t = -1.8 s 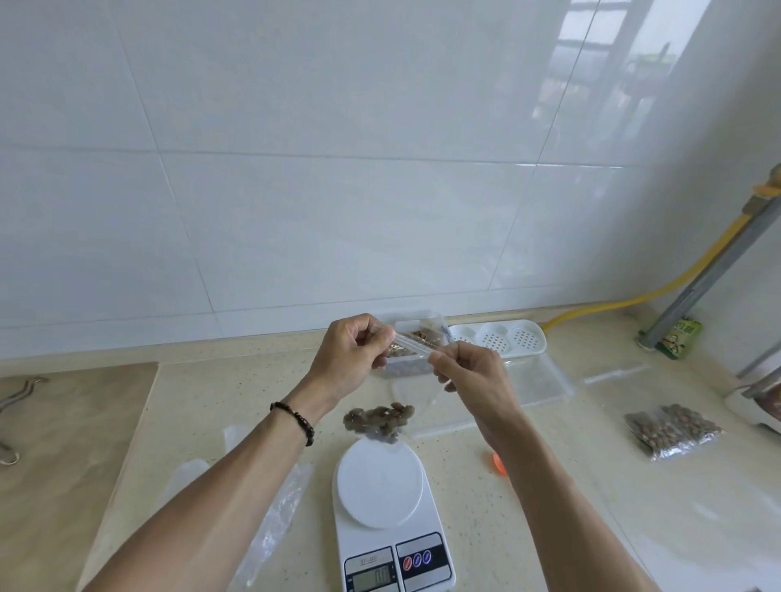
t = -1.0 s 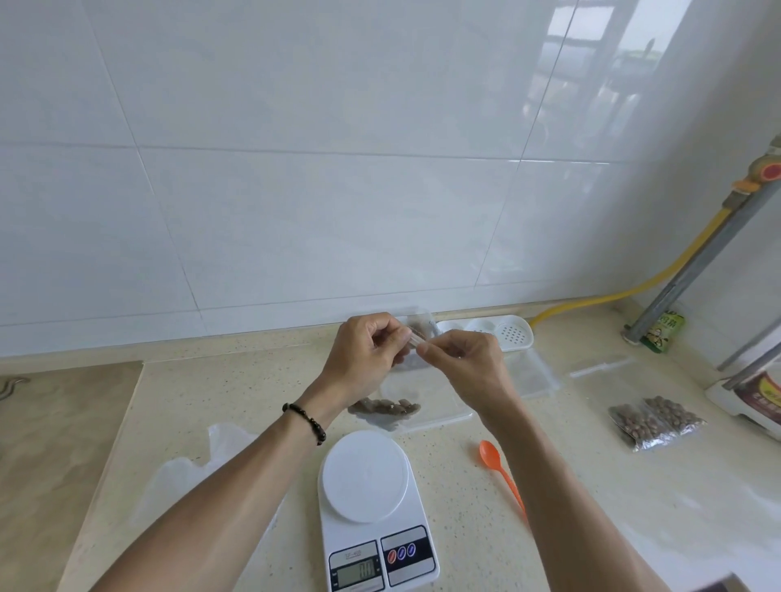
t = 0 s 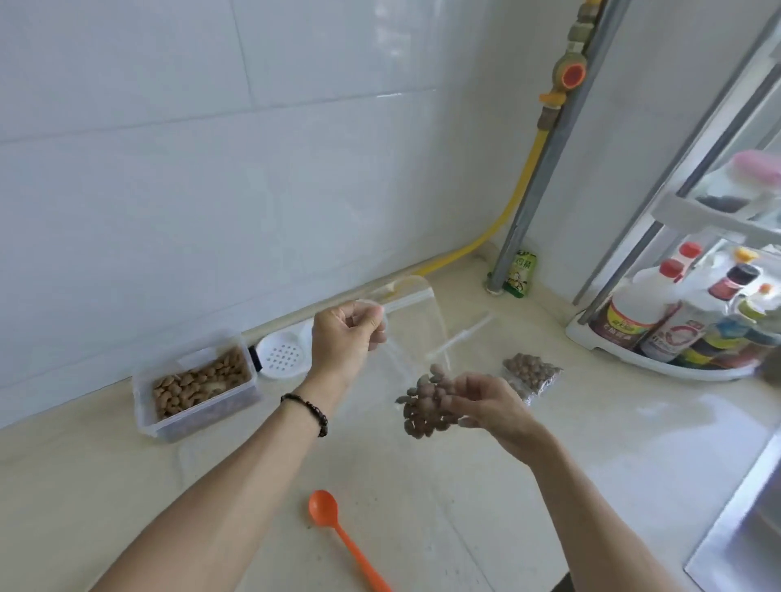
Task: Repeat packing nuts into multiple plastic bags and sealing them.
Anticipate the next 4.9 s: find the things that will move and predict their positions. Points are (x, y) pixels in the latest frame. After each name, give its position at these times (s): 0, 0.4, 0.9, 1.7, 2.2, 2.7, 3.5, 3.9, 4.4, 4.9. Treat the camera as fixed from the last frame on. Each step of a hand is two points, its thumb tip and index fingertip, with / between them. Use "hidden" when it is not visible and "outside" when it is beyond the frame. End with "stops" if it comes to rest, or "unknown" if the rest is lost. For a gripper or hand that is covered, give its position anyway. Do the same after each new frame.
clear zip bag of nuts: (416, 360) (509, 338) (514, 347) (514, 355) stops
clear zip bag: (356, 378) (356, 378) (356, 378) (356, 378) (369, 374) (309, 412) (158, 571) outside stops
left hand: (377, 311)/(383, 322) (471, 311)/(467, 321) (484, 322)/(477, 326) (361, 391)/(337, 357) (340, 371)/(348, 347) (272, 391)/(288, 381) (136, 523)/(143, 497) outside outside outside
right hand: (442, 407)/(449, 406) (539, 355)/(548, 355) (544, 355)/(554, 354) (390, 370)/(405, 348) (404, 360)/(412, 347) (355, 387)/(347, 347) (228, 531)/(237, 529) outside/(229, 561) outside outside

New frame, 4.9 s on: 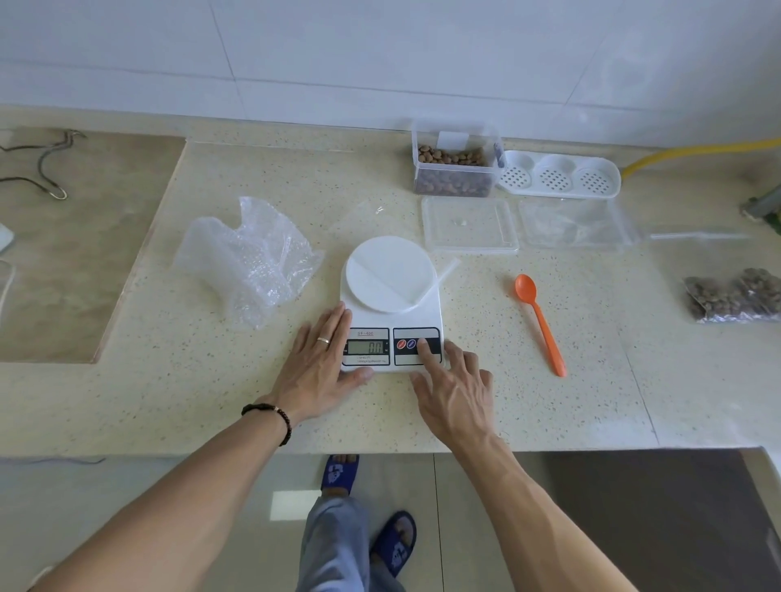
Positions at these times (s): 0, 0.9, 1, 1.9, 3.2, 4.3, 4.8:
clear zip bag: (393, 262) (393, 262) (393, 262) (393, 262) (427, 164) (389, 142) (391, 146)
orange plastic spoon: (541, 321) (538, 316) (538, 322) (470, 276) (489, 156) (486, 162) (477, 174)
left hand: (372, 368)/(344, 308) (453, 310)/(434, 271) (478, 311)/(466, 271) (425, 228)/(425, 219) (423, 163)/(404, 151) (413, 163)/(396, 124) (413, 168)/(397, 124)
right hand: (417, 369)/(424, 334) (550, 322)/(546, 335) (566, 327)/(569, 334) (451, 275)/(451, 280) (483, 167)/(476, 164) (505, 142)/(512, 131) (499, 153)/(500, 151)

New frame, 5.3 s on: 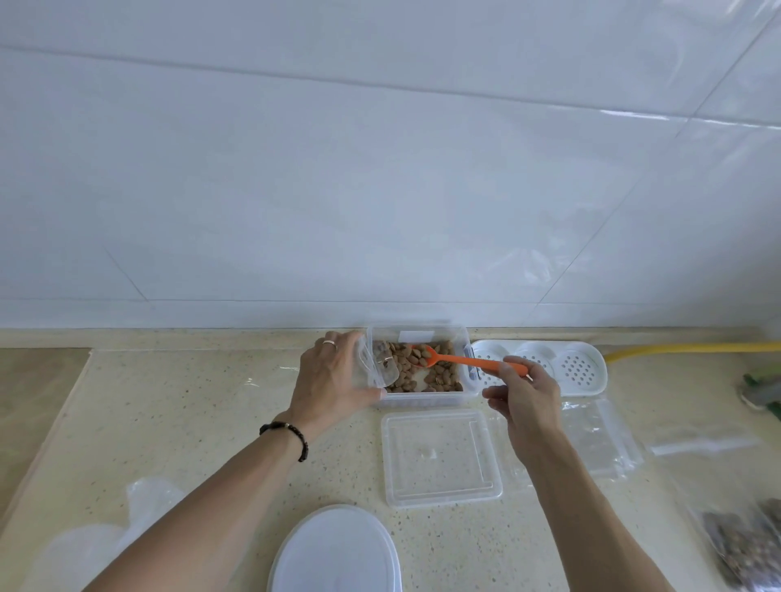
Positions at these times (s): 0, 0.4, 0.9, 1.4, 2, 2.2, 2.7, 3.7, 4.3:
orange plastic spoon: (469, 361) (428, 347) (466, 361) (457, 383) (462, 343) (427, 346) (482, 372) (436, 349) (470, 357)
left hand: (387, 390)/(362, 332) (402, 385)/(371, 322) (382, 389)/(355, 324) (386, 390)/(359, 326) (398, 375)/(366, 320) (402, 375)/(370, 319) (387, 389)/(359, 327) stops
right hand: (501, 367)/(501, 359) (464, 343)/(459, 339) (485, 355)/(480, 353) (489, 382)/(485, 372) (503, 346)/(500, 337) (457, 345)/(449, 345) (507, 368)/(502, 363) (474, 352)/(470, 347) (491, 357)/(485, 357)

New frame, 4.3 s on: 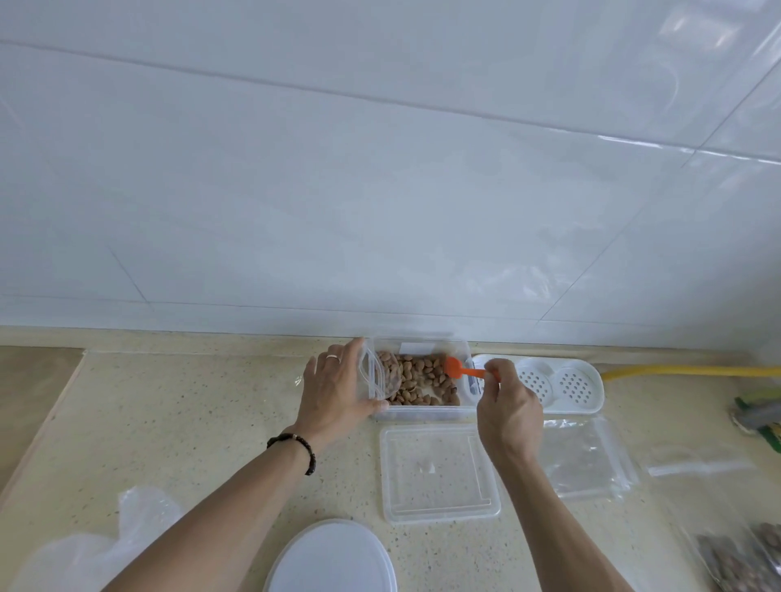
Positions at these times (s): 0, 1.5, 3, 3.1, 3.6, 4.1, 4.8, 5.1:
clear zip bag: (372, 375) (397, 374) (448, 557) (426, 563) (356, 573) (345, 563) stops
orange plastic spoon: (473, 372) (499, 381) outside stops
left hand: (388, 400)/(361, 337) (426, 408)/(387, 341) outside/(463, 525) (412, 576)/(412, 556) (344, 546)/(344, 558) (293, 591)/(295, 523) outside/(275, 551) outside/(311, 535)
right hand: (494, 373)/(487, 372) (540, 398)/(535, 393) (516, 586)/outside (521, 583)/outside (457, 578)/(447, 587) (417, 564)/(439, 521) outside/(396, 525) (411, 581)/(435, 528)

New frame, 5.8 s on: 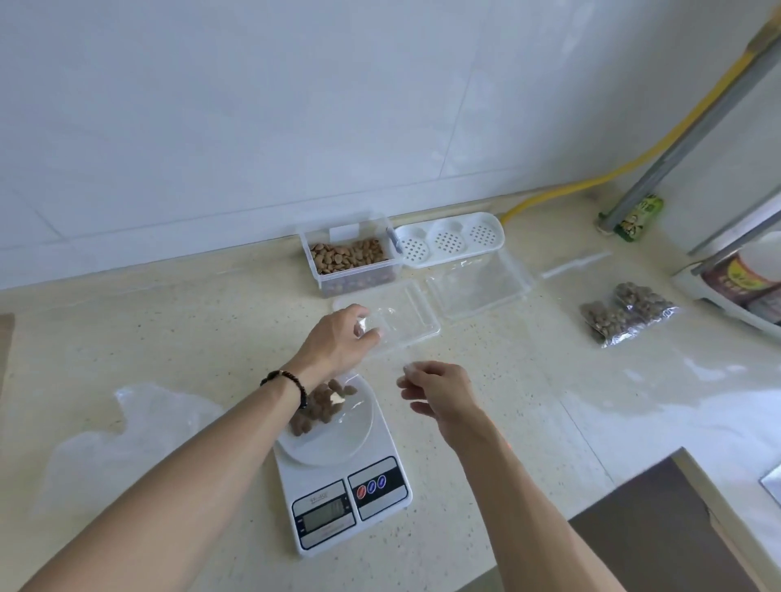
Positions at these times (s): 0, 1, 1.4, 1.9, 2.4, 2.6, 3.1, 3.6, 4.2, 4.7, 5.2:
clear zip bag: (348, 385) (324, 334) (319, 334) (330, 335) (354, 330) (393, 303) (522, 293) (600, 293) (602, 306) stops
clear zip bag: (478, 284) (478, 284) (478, 284) (478, 284) (478, 284) (478, 284) (478, 284) (478, 284) (478, 284) (478, 284) (508, 268)
left hand: (380, 326)/(367, 311) (309, 266)/(313, 286) (321, 259)/(330, 281) (345, 274)/(345, 298) (350, 270)/(348, 284) (373, 246)/(376, 258) (485, 254)/(480, 266) (574, 264)/(561, 265) (571, 257)/(545, 248) (475, 295)/(456, 263) (466, 272)/(473, 256)
right hand: (409, 370)/(403, 374) (370, 287)/(364, 307) (365, 290)/(361, 303) (366, 290)/(366, 301) (401, 282)/(403, 297) (412, 327)/(409, 309) (562, 313)/(570, 310) (640, 310)/(649, 311) (622, 281)/(630, 286) (507, 287)/(523, 264) (539, 270)/(534, 264)

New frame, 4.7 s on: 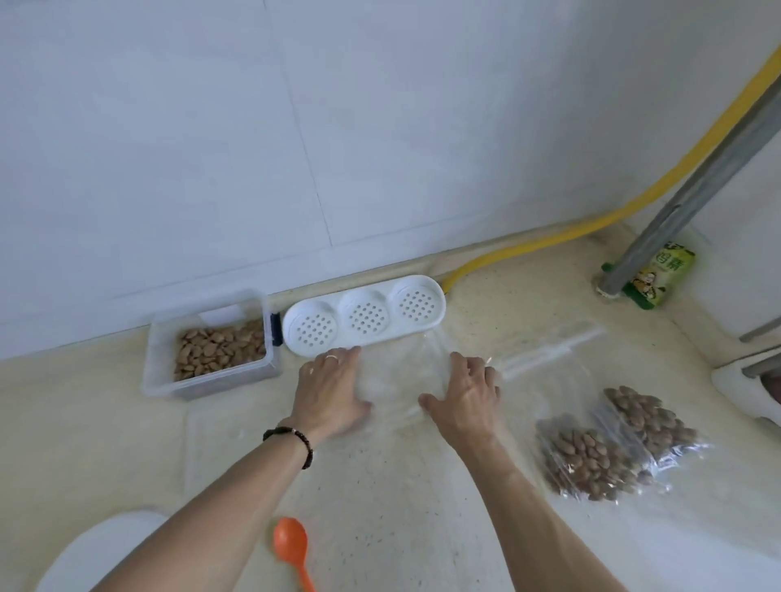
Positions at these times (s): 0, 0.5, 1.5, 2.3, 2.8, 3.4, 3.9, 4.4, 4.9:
clear zip bag: (397, 381) (406, 377) (95, 586) stops
orange plastic spoon: (301, 570) (301, 570) (301, 570) (301, 570) (301, 570) (301, 570) (301, 570) (308, 587) (218, 549)
left hand: (376, 404)/(358, 354) (360, 373)/(369, 352) (54, 499)/(78, 496) outside outside outside outside outside/(215, 515) (112, 557)/(157, 475)
right hand: (424, 392)/(455, 356) (465, 373)/(463, 361) (190, 551)/(192, 533) outside outside outside outside outside (190, 587)/(198, 582)

